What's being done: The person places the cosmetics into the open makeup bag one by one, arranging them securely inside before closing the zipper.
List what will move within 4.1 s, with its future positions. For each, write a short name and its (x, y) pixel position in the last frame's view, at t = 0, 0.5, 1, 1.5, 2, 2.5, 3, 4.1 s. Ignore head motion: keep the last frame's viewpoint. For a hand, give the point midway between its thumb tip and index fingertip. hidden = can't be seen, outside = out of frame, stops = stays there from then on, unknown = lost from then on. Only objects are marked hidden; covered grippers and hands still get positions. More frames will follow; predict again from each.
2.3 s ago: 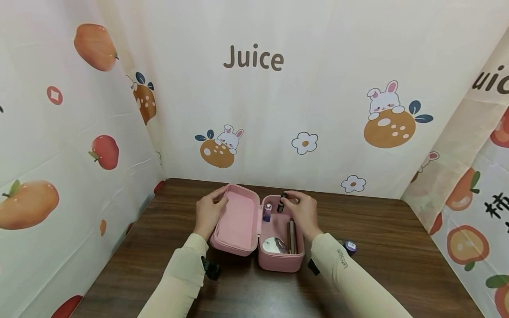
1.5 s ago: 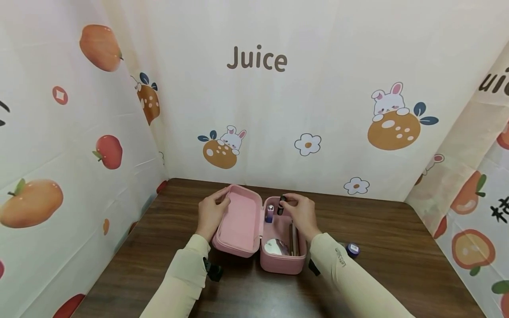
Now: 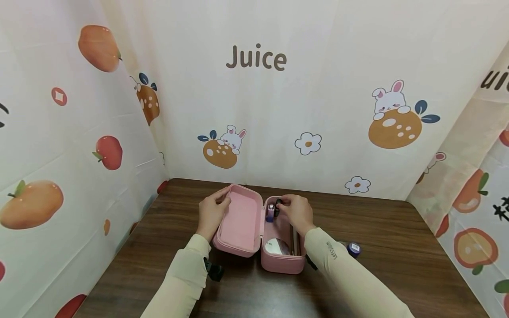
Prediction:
right hand: (278, 203) (278, 205) (278, 206) (278, 207) (279, 206) (289, 201) (302, 207) (339, 232)

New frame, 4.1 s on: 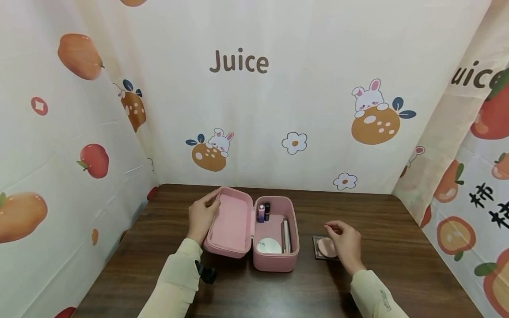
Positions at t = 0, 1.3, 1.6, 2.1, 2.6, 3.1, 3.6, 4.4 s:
right hand: (327, 227) (349, 238) (348, 240) (346, 243) (346, 244) (345, 244) (347, 242) (347, 236)

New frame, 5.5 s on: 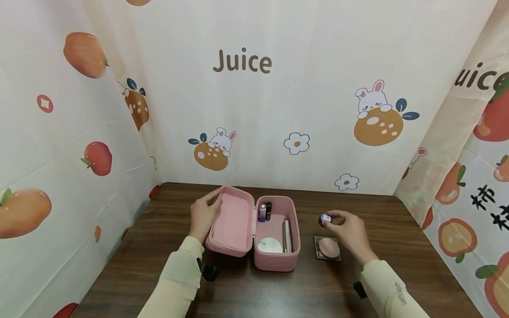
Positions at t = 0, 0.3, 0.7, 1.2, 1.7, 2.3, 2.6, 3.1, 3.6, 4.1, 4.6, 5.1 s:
small purple jar: (324, 219) (318, 214) (307, 209) (297, 206) (286, 207) (282, 209) (279, 210) (276, 210) stops
right hand: (327, 219) (320, 215) (310, 210) (298, 208) (288, 208) (284, 210) (280, 210) (276, 211) (275, 211) (273, 214) (276, 218) (276, 219)

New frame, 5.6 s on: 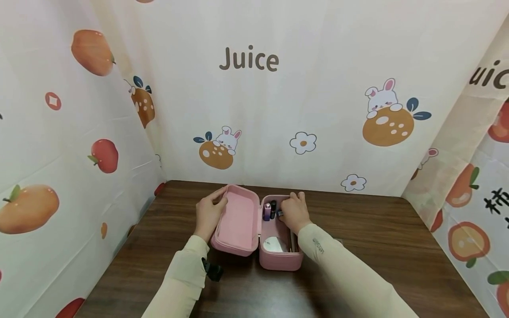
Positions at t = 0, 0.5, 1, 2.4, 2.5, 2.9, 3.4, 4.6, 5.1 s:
right hand: (283, 218) (283, 218) (284, 218) (307, 206) (316, 212) (333, 230) (334, 247) (333, 250) (330, 241)

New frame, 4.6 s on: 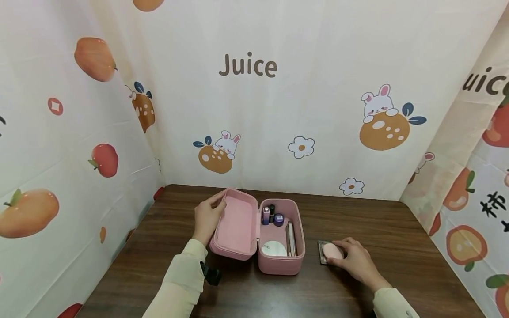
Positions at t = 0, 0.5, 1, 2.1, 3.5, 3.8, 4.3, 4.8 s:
round pink powder puff: (332, 253) (329, 244) (324, 234) (304, 228) (276, 240) (274, 242) stops
right hand: (331, 253) (328, 244) (323, 234) (302, 229) (272, 243) (271, 245) stops

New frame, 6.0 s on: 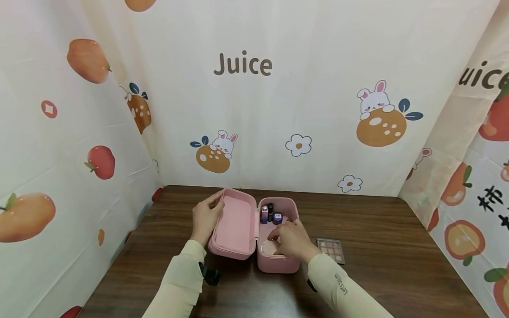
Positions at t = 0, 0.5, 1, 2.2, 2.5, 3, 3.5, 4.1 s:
right hand: (271, 250) (268, 243) (297, 219) (328, 250) (328, 252) (328, 254) (328, 254) (328, 248)

